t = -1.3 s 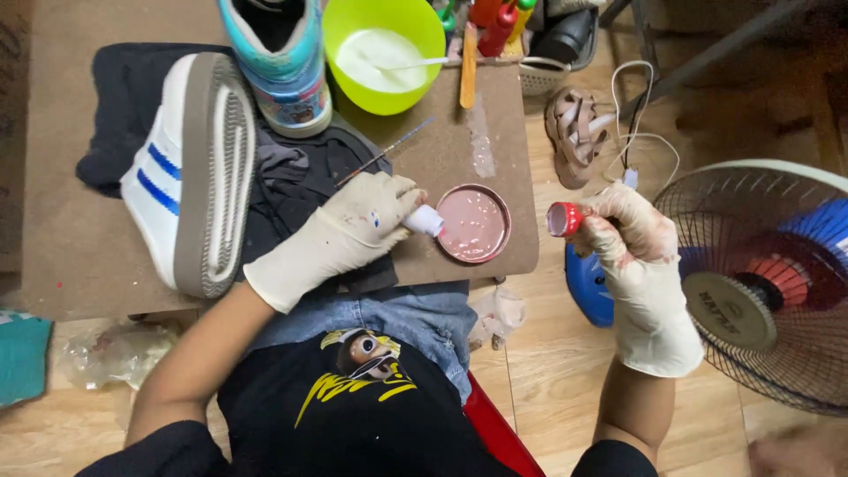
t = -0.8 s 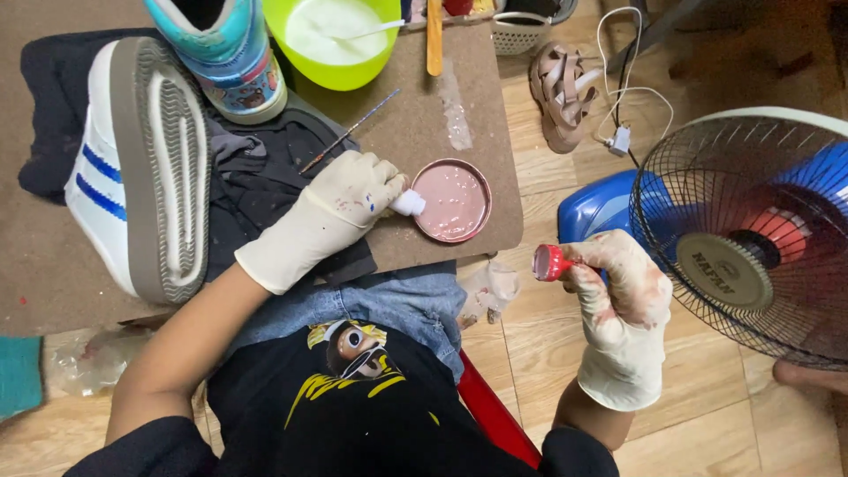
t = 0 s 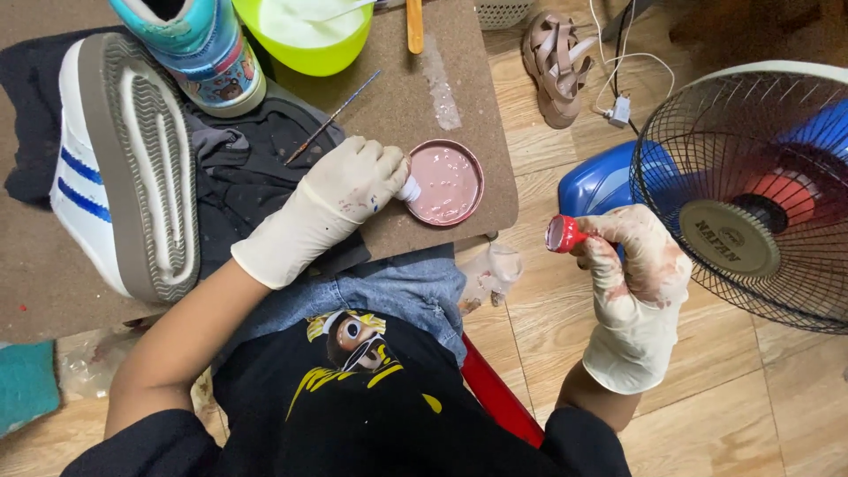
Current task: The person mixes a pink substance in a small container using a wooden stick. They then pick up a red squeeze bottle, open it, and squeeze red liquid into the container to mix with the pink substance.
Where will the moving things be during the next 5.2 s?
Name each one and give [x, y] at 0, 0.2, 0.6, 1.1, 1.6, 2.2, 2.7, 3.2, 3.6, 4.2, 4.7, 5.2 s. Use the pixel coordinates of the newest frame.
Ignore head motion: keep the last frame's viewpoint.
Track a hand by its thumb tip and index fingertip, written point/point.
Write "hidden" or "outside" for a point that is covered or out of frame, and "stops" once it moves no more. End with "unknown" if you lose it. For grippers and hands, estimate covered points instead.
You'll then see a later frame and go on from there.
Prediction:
red nozzle cap: [564, 235] [563, 233] [564, 230] [562, 232] [569, 234] [569, 232] [570, 233] [570, 234] [575, 234] [578, 235] [590, 240] [599, 241]
left hand: [396, 175]/[396, 171] [395, 174]/[399, 166] [394, 178]/[402, 165] [402, 175]/[409, 162] [406, 186]/[417, 170] [401, 179]/[412, 164] [399, 172]/[405, 158] [392, 168]/[397, 160] [391, 176]/[394, 166] [398, 182]/[400, 169] stops
right hand: [590, 233]/[574, 228] [587, 231]/[573, 226] [590, 230]/[574, 222] [590, 230]/[571, 225] [597, 233]/[578, 227] [596, 234]/[579, 226] [594, 232]/[579, 226] [594, 236]/[579, 229] [605, 240]/[585, 225] [609, 241]/[590, 225] [622, 246]/[601, 233] [634, 250]/[613, 234]

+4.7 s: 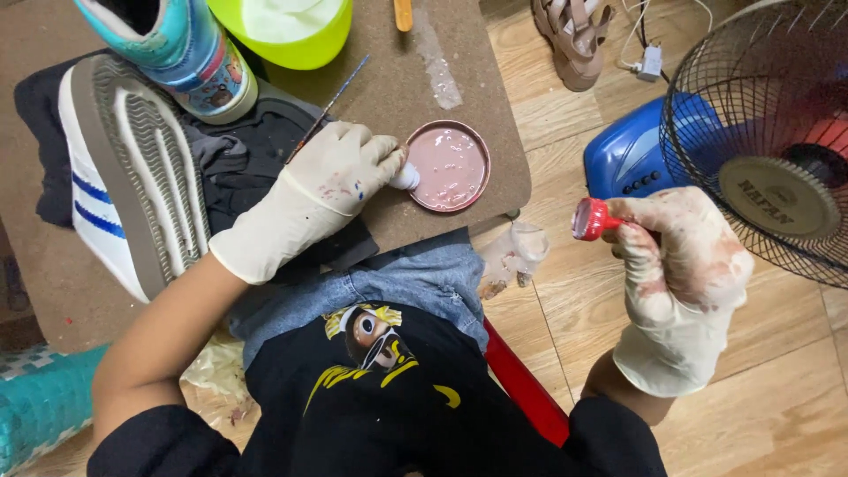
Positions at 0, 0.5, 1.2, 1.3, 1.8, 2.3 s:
small white plastic bottle: [403, 175] [402, 175] [393, 174] [392, 176] [387, 179] [386, 186]
red nozzle cap: [592, 219] [604, 219] [615, 219] [616, 219] [607, 218] [608, 219]
left hand: [400, 175]/[395, 161] [398, 172]/[393, 163] [373, 165]/[386, 152] [370, 166]/[385, 152] [371, 186]/[381, 150] [363, 189]/[385, 153]
right hand: [627, 224]/[606, 209] [642, 227]/[622, 209] [652, 227]/[637, 213] [653, 227]/[631, 209] [644, 227]/[618, 211] [643, 229]/[618, 212]

